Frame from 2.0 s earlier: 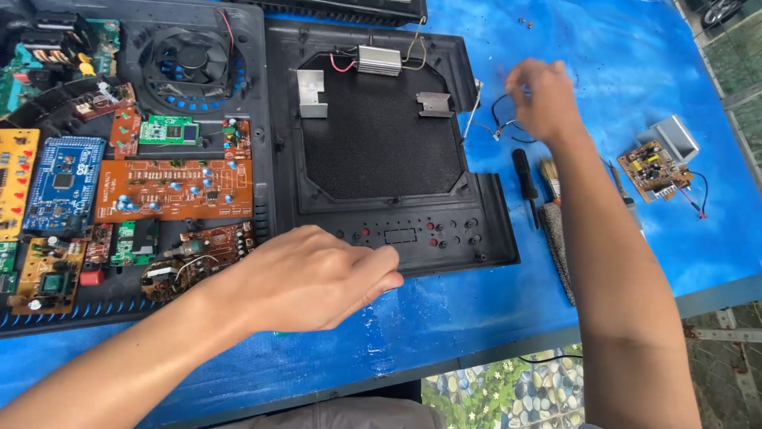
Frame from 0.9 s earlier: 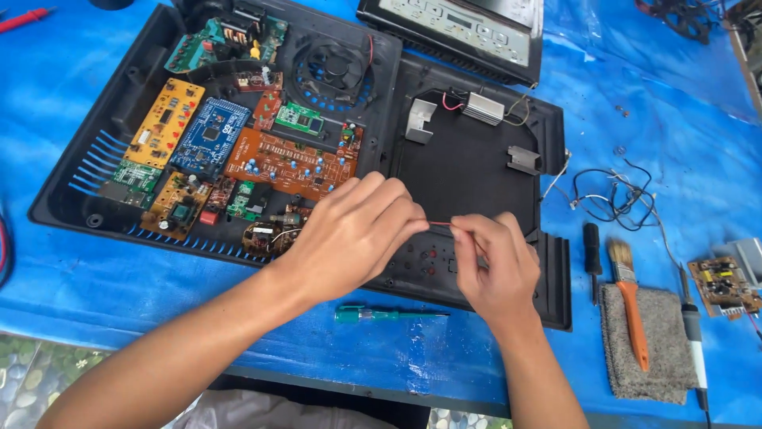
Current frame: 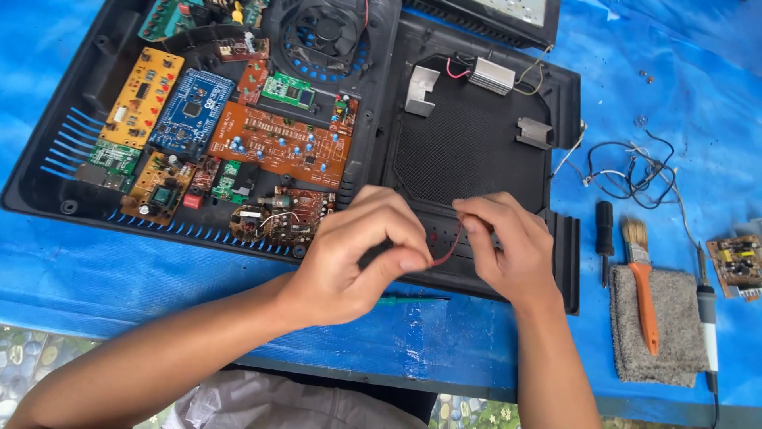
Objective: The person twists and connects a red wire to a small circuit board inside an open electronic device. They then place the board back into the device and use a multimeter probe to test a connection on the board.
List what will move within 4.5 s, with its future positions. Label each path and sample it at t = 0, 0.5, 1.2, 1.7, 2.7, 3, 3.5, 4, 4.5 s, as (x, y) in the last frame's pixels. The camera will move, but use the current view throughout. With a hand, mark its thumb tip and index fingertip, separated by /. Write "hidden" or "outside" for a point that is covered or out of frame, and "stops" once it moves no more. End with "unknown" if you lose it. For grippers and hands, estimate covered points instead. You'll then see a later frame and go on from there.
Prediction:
short red wire: (451, 250) (457, 231) (435, 190) (444, 200) (443, 201) (430, 203) (432, 210) stops
left hand: (423, 254)/(421, 257) (433, 237)/(422, 249) (388, 178)/(420, 176) (422, 214)/(411, 210) (420, 208)/(410, 204) (407, 216)/(400, 214) (407, 222)/(406, 223) stops
right hand: (470, 218)/(457, 206) (471, 218)/(471, 216) (475, 212)/(477, 224) (471, 218)/(472, 229) (471, 219)/(473, 232) (454, 225)/(454, 232) (450, 227)/(452, 234) stops

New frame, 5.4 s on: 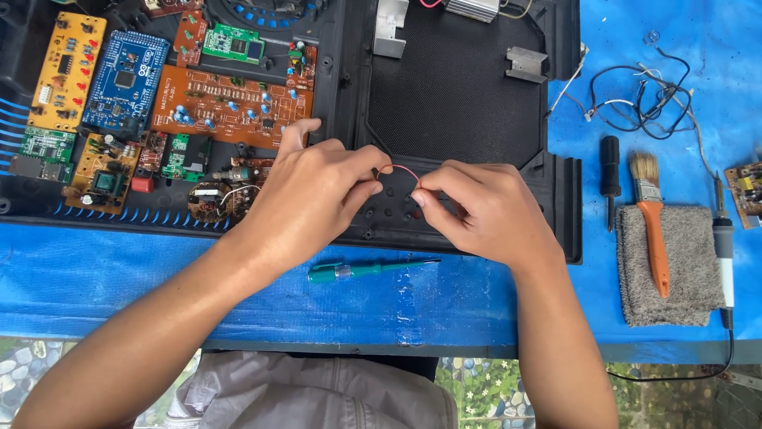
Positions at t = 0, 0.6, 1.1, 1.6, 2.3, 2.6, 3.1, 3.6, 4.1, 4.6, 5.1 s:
short red wire: (402, 168) (396, 173) (394, 177) (404, 175) (402, 121) (394, 115) (409, 123) (391, 111) (382, 110) (451, 152) (444, 142)
left hand: (377, 189)/(384, 175) (373, 179)/(367, 186) (366, 178)/(363, 184) (356, 172)/(373, 182) (411, 180)/(391, 173) (401, 168)/(384, 174) (411, 180)/(398, 187) (401, 167)/(394, 178) (406, 179)/(395, 170) (399, 194)/(399, 199) (393, 191)/(398, 197)
right hand: (420, 190)/(426, 198) (418, 191)/(425, 198) (416, 193)/(423, 199) (418, 191)/(425, 200) (463, 196)/(461, 177) (421, 194)/(424, 182) (435, 177)/(441, 185) (425, 194)/(449, 186) (428, 196)/(437, 185) (434, 213)/(428, 204) (438, 199)/(438, 194)

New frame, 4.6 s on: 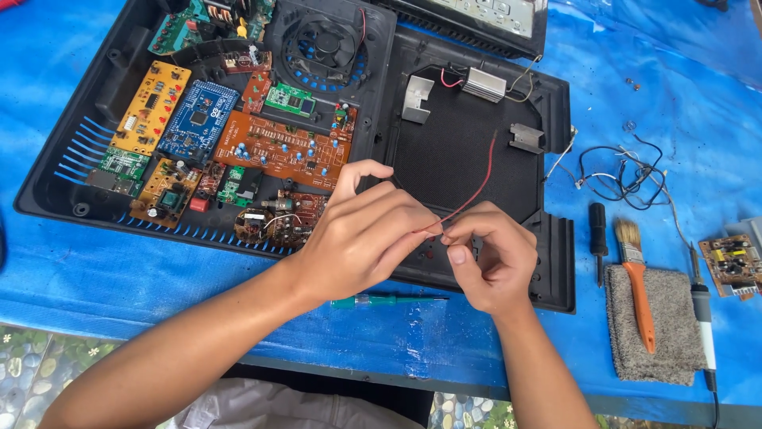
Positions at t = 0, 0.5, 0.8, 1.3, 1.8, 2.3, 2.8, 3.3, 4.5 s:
short red wire: (473, 197) (468, 188) (473, 198) (465, 186) (446, 177) (437, 173) (437, 174) (443, 171) (445, 189)
left hand: (431, 225)/(431, 229) (428, 221)/(430, 227) (432, 231)/(432, 236) (429, 225)/(430, 229) (425, 225)/(422, 235) (429, 229)/(424, 234) (428, 228)/(421, 236) (430, 224)/(422, 232) (416, 188)/(419, 189)
right hand: (455, 245)/(448, 238) (458, 234)/(456, 231) (455, 245)/(454, 247) (439, 249)/(439, 245) (451, 246)/(449, 247) (452, 247)/(453, 244) (447, 253)/(451, 244) (440, 248)/(443, 244) (470, 199)/(471, 190)

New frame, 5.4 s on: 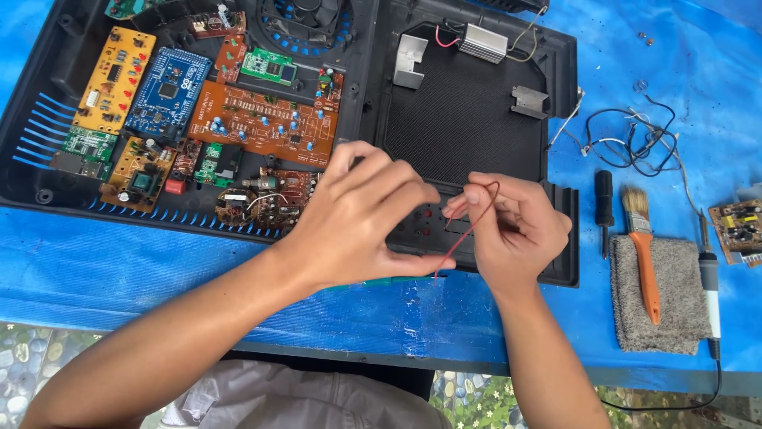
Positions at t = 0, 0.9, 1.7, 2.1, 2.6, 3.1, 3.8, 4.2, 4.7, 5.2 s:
short red wire: (473, 225) (516, 240) (475, 180) (467, 192) (311, 171) (153, 101) outside outside (93, 64) (130, 91)
left hand: (457, 258)/(429, 200) (436, 225)/(436, 173) (432, 258)/(438, 209) (419, 219)/(414, 215) (238, 161)/(217, 175) (105, 123)/(82, 131) (16, 36)/(9, 33) (54, 32)/(44, 40) (49, 97)/(36, 93) (79, 104)/(70, 111)
right hand: (474, 190)/(477, 179) (466, 188)/(473, 178) (484, 160)/(485, 154) (501, 172)/(512, 170) (373, 204)/(373, 201) (213, 125)/(209, 124) (168, 29)/(149, 19) (133, 28)/(129, 38) (125, 61)/(126, 68) (168, 82)/(183, 102)

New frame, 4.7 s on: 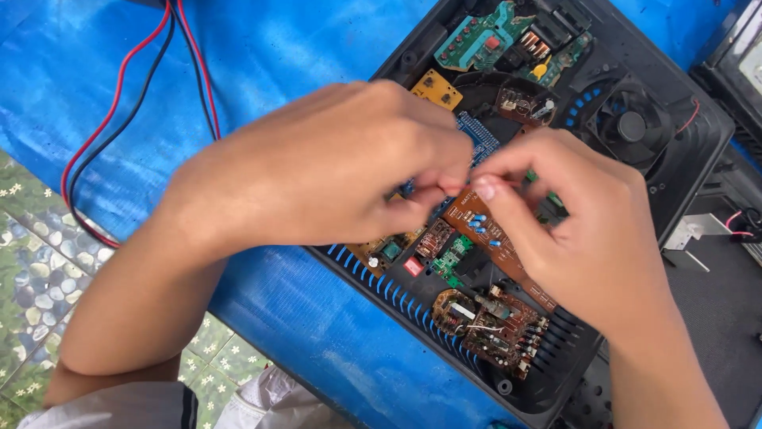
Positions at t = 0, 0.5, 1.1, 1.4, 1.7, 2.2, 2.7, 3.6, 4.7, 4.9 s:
short red wire: (467, 182) (466, 204) (463, 202) (482, 198) (449, 206) (440, 238) (391, 267) (383, 269) (377, 265) hidden
small yellow-brown circuit board with green transformer: (383, 250) (383, 250) (383, 250) (383, 250) (383, 250) (383, 250) (386, 234) stops
left hand: (409, 195)/(413, 200) (409, 191)/(403, 198) (455, 209)/(425, 193) (444, 196)/(414, 186) (438, 205)/(408, 193) (406, 187)/(388, 199) (362, 259)/(394, 231) (361, 264)/(389, 244) (363, 260)/(381, 240) (363, 259)/(383, 237)
right hand: (487, 181)/(485, 190) (512, 219)/(497, 229) (477, 220)/(476, 206) (515, 202)/(503, 209) (471, 212)/(461, 206) (461, 242)/(463, 234) (411, 268)/(418, 265) (396, 275)/(409, 267) (394, 264)/(393, 266) (412, 272)/(411, 277)

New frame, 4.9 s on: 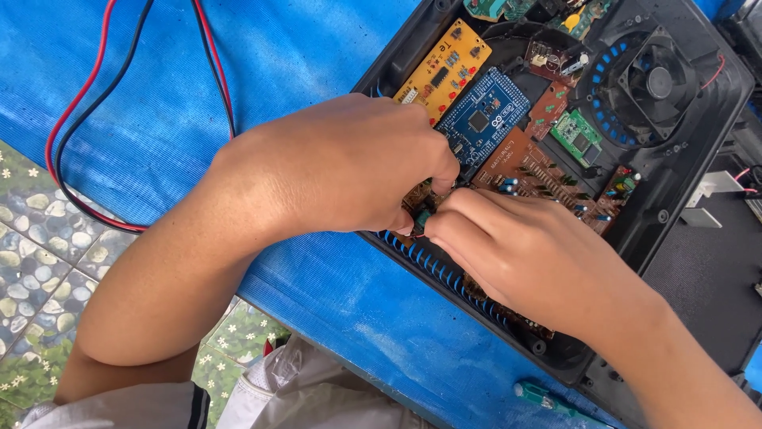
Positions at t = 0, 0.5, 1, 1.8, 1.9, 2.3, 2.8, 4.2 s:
short red wire: hidden hidden hidden (420, 235) (420, 237) (433, 237) (452, 227) outside
small yellow-brown circuit board with green transformer: (419, 204) (421, 205) (429, 210) (438, 198) (438, 198) (438, 198) (438, 195) outside
left hand: (400, 230)/(419, 205) (399, 232)/(425, 209) (397, 223)/(402, 211) (414, 240)/(363, 247) (409, 280)/(371, 243) (422, 235)/(397, 227) (410, 225)/(388, 227) outside
right hand: (451, 240)/(452, 245) (463, 232)/(451, 242) (467, 232)/(459, 248) (476, 218)/(475, 249) (479, 227)/(479, 253) (480, 223)/(468, 238) (488, 239)/(487, 223) outside

